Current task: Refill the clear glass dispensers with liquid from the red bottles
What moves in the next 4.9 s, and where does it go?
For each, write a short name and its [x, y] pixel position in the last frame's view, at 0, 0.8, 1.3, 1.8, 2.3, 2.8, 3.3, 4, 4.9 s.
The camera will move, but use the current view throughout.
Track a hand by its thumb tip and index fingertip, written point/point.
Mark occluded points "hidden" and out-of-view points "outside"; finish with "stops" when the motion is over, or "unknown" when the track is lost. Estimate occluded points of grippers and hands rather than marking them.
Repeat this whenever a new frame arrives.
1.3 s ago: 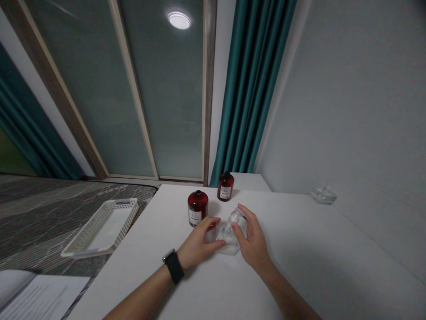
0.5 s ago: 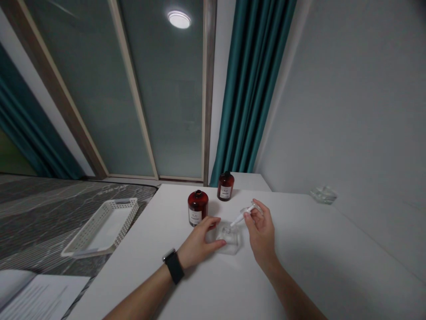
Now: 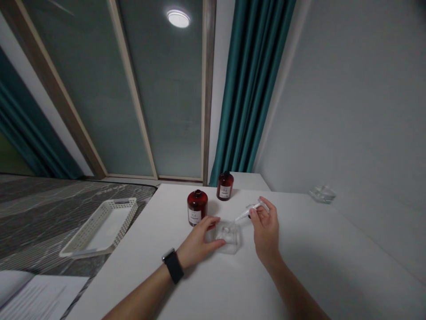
red bottle with white label: [197, 208] [197, 208] [197, 208] [197, 208] [197, 208] [197, 208] [197, 208] [197, 207] [201, 216]
clear pump head with tube: [250, 210] [254, 206] [262, 208] [259, 211] stops
left hand: [224, 242]/[223, 222] [223, 241]/[223, 222] [223, 240]/[223, 222] [223, 240]/[223, 222] [223, 240]/[223, 222] [223, 241]/[224, 222] [221, 239]/[223, 221] [203, 208]/[192, 192] [208, 220]/[202, 200]
right hand: [251, 209]/[258, 200] [254, 206]/[261, 201] [261, 207]/[266, 209] [259, 213]/[257, 208] [262, 210]/[258, 208] [236, 231]/[232, 215] [231, 246]/[230, 227] [232, 245]/[231, 229] [227, 245]/[227, 216]

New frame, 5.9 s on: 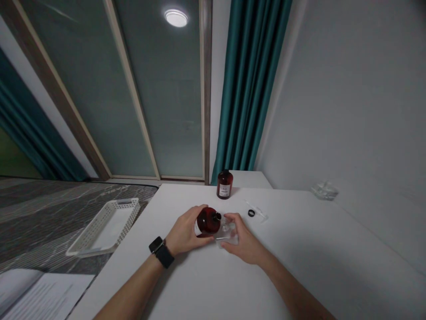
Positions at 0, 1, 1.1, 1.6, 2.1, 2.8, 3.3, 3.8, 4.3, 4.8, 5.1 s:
red bottle with white label: [206, 222] [204, 218] [204, 219] [203, 220] [203, 218] [205, 215] stops
left hand: [211, 236]/[210, 207] [206, 231]/[210, 206] [206, 231]/[210, 206] [202, 234]/[209, 208] [201, 231]/[211, 207] [202, 227]/[213, 206] stops
right hand: [224, 244]/[224, 218] [224, 244]/[227, 209] [224, 244]/[228, 209] [221, 247]/[223, 217] stops

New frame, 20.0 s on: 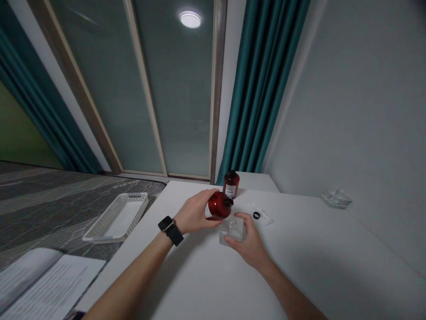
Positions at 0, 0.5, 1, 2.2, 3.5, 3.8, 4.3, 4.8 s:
red bottle with white label: [218, 206] [209, 208] [209, 213] stops
small black bottle cap: [256, 215] [256, 215] [256, 215] [257, 214] [232, 206] [214, 192] [208, 194] [208, 196]
left hand: [221, 221]/[222, 192] [214, 216]/[207, 194] [216, 220]/[208, 198] [214, 217]/[209, 196] [213, 218]/[209, 197] [213, 219]/[209, 197] [213, 219]/[209, 197] [205, 208]/[209, 196]
right hand: [227, 237]/[235, 217] [226, 238]/[234, 206] [228, 234]/[237, 204] [258, 217]/[255, 210] [234, 209]/[236, 210] [217, 195]/[215, 193] [213, 197]/[209, 197] [214, 198]/[209, 199]

